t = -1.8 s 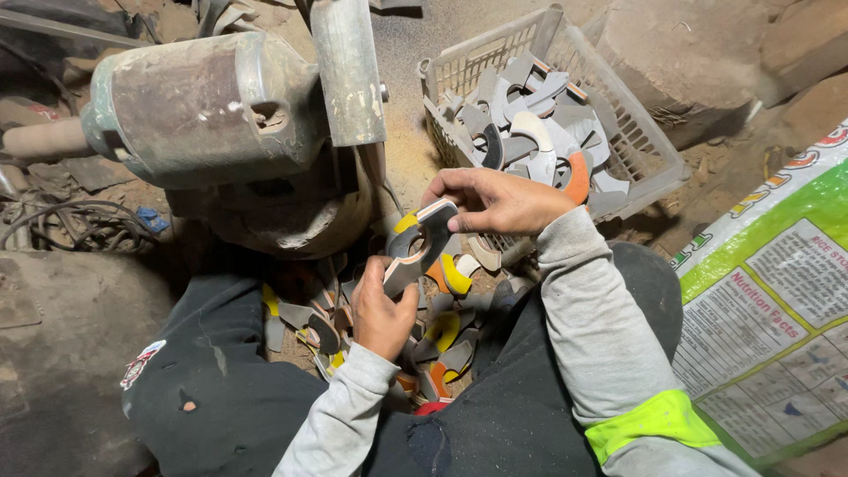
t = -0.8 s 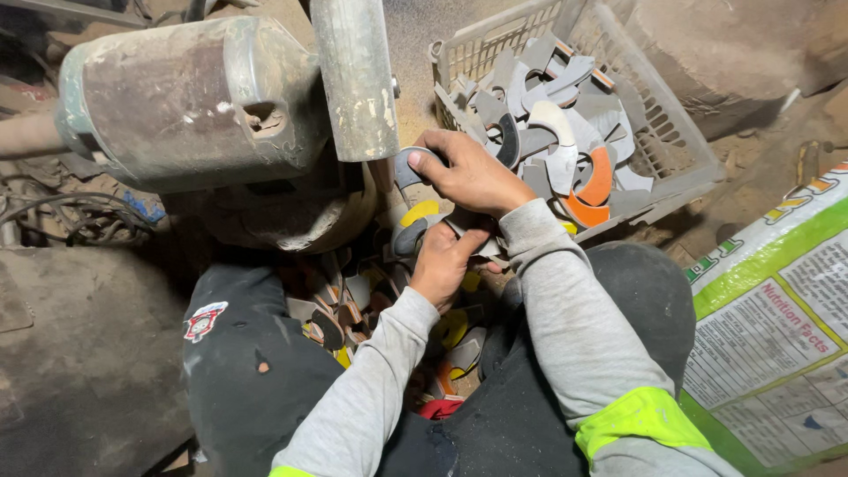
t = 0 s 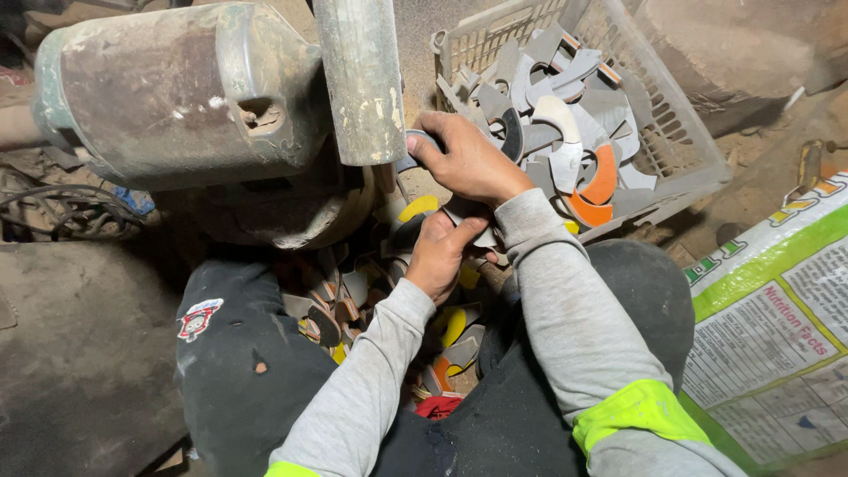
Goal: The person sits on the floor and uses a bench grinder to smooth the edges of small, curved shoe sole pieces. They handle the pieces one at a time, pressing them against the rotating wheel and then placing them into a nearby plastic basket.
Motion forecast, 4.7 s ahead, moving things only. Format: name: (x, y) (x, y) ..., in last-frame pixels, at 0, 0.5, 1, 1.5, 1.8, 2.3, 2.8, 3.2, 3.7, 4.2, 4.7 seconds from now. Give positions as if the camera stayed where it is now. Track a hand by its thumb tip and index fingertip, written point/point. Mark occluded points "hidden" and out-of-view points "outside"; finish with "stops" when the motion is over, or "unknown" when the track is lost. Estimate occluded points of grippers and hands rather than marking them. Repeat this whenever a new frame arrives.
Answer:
curved black and gray layered sole piece: (448, 196) (442, 249) (461, 229) (428, 207) (411, 199) (403, 188) (401, 189) (399, 188) (398, 189) (396, 198) (390, 209)
left hand: (486, 213)/(498, 213) (443, 283)/(430, 254) (492, 264)/(495, 264) (423, 246)/(413, 232) (411, 234)/(399, 218) (409, 225)/(397, 219) (406, 226)/(392, 216) (403, 224)/(391, 215) (400, 226)/(388, 214) (390, 234)/(381, 214) (381, 237)/(377, 225)
right hand: (401, 140)/(409, 138) (470, 226)/(441, 210) (435, 183)/(433, 182) (441, 188)/(441, 142) (428, 184)/(430, 129) (419, 173)/(427, 124) (417, 171)/(426, 124) (415, 170)/(425, 122) (413, 172)/(423, 127) (411, 178)/(420, 138) (407, 188)/(420, 149)

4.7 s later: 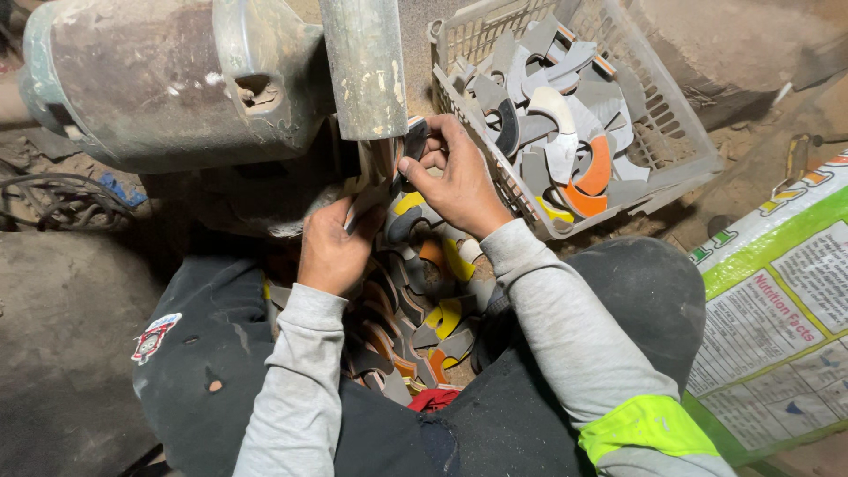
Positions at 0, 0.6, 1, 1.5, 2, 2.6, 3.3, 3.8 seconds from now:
curved black and gray layered sole piece: (387, 183) (378, 187) (375, 190) (375, 191) (385, 200) (396, 173) (388, 173) (383, 188)
left hand: (378, 209)/(374, 198) (363, 209)/(359, 211) (358, 213)/(348, 221) (356, 216)/(342, 228) (366, 253)/(359, 233) (393, 210)/(385, 200) (386, 209)/(379, 194) (365, 214)/(364, 218)
right hand: (403, 163)/(416, 126) (396, 171)/(412, 148) (394, 173)/(411, 151) (392, 175)/(411, 153) (399, 187)/(405, 153) (414, 154)/(423, 110) (406, 151)/(414, 111) (402, 167)/(416, 134)

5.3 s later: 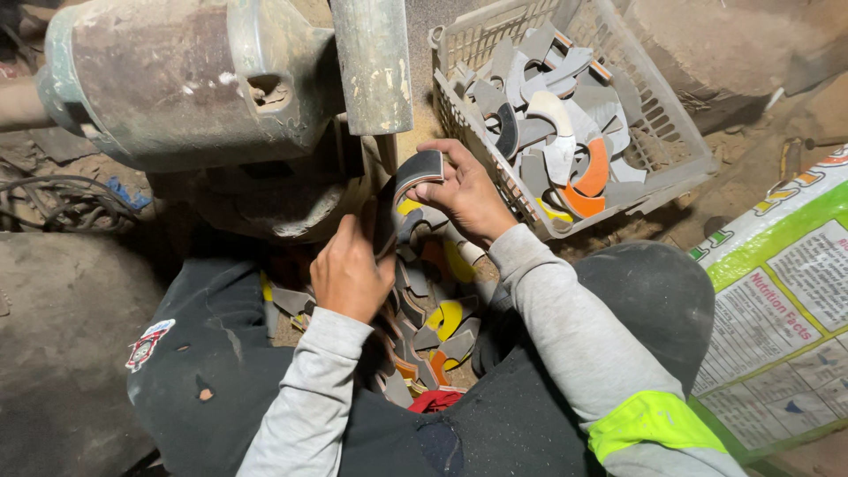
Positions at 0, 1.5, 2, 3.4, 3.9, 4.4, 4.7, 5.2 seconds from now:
curved black and gray layered sole piece: (392, 196) (397, 172) (395, 175) (377, 192) (372, 207) (390, 187) (397, 177) (391, 180)
left hand: (386, 252)/(366, 235) (376, 174)/(382, 169) (370, 175)/(378, 170) (345, 184)/(345, 184) (342, 195)/(337, 188) (357, 185)/(363, 179) (369, 180)/(379, 172) (361, 178)/(372, 172)
right hand: (416, 189)/(418, 144) (424, 117)/(438, 119) (418, 120)/(429, 123) (404, 162)/(413, 161) (410, 195)/(419, 192) (432, 147)/(438, 153) (430, 121)/(443, 127) (421, 122)/(436, 126)

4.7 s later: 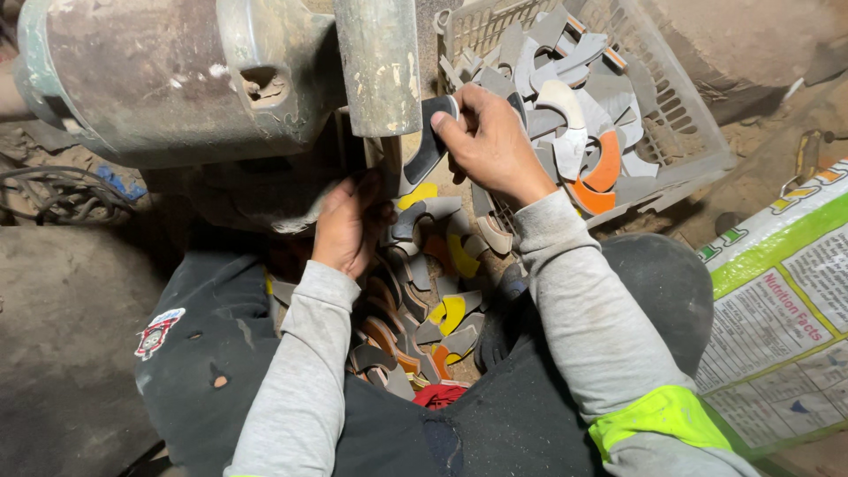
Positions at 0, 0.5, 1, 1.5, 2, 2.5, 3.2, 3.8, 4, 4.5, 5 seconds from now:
curved black and gray layered sole piece: (401, 175) (396, 178) (385, 190) (376, 199) (373, 219) (390, 197) (398, 174) (380, 193) (373, 197) (375, 218) (384, 207)
left hand: (372, 178)/(383, 169) (363, 176)/(375, 169) (347, 182)/(354, 182) (343, 188)/(350, 187) (343, 206)/(344, 200) (357, 192)/(363, 181) (368, 173)/(377, 164) (345, 184)/(354, 185) (342, 188)/(351, 186) (341, 202)/(348, 200) (353, 199)/(352, 190)
right hand: (438, 117)/(452, 123) (428, 118)/(444, 122) (418, 145)/(433, 148) (413, 160)/(431, 167) (420, 198)/(442, 198) (436, 160)/(443, 163) (432, 122)/(446, 118) (415, 155)/(429, 155) (411, 162)/(427, 164) (413, 195)/(432, 199) (432, 181)/(442, 178)

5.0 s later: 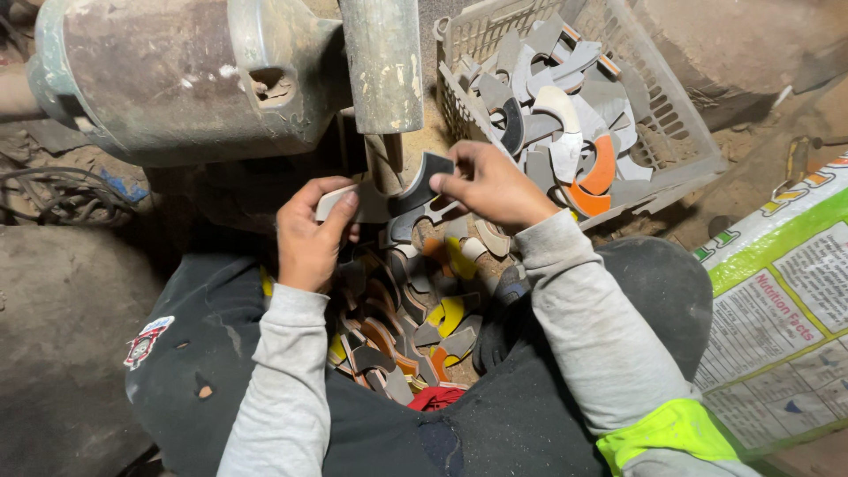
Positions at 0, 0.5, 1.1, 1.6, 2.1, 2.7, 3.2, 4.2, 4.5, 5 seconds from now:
curved black and gray layered sole piece: (386, 205) (401, 175) (387, 190) (375, 206) (376, 196) (400, 172) (389, 187) (384, 190) (402, 174) (391, 181)
left hand: (355, 197)/(355, 189) (370, 175)/(383, 168) (348, 183)/(359, 183) (340, 196)/(349, 198) (354, 205)/(348, 191) (372, 179)/(374, 169) (347, 181)/(358, 177) (355, 199)/(352, 184) (376, 182)/(385, 174) (352, 182)/(363, 173)
right hand: (432, 180)/(442, 178) (436, 124)/(448, 117) (417, 148)/(429, 148) (413, 179)/(424, 179) (429, 190)/(424, 177) (434, 118)/(444, 108) (420, 142)/(429, 138) (433, 172)/(434, 158) (443, 128)/(451, 115) (425, 137)/(434, 130)

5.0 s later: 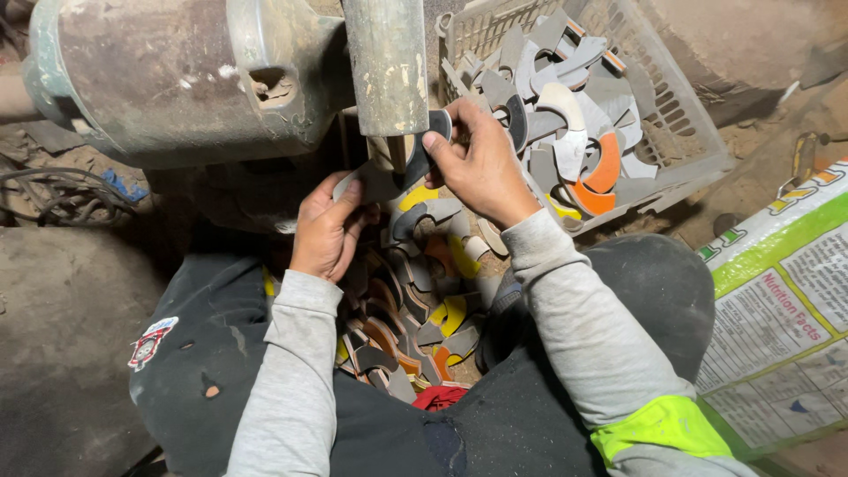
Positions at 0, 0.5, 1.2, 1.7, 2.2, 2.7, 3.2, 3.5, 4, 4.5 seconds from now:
curved black and gray layered sole piece: (395, 183) (378, 197) (382, 194) (403, 171) (386, 191) (382, 215) (396, 205) (399, 205) (402, 182) (404, 170)
left hand: (355, 183)/(366, 174) (336, 192)/(347, 189) (362, 218)/(359, 196) (378, 188)/(385, 177) (355, 197)/(365, 190) (358, 234)/(353, 215) (390, 245)/(377, 213) (371, 223)/(369, 201) (371, 185)/(377, 174) (378, 181)/(384, 170)
right hand: (430, 138)/(438, 130) (418, 166)/(428, 162) (428, 181)/(425, 164) (440, 124)/(443, 108) (424, 152)/(428, 143) (419, 200)/(410, 185) (431, 186)/(419, 154) (436, 173)/(435, 160) (445, 136)/(451, 144) (441, 114)/(448, 121)

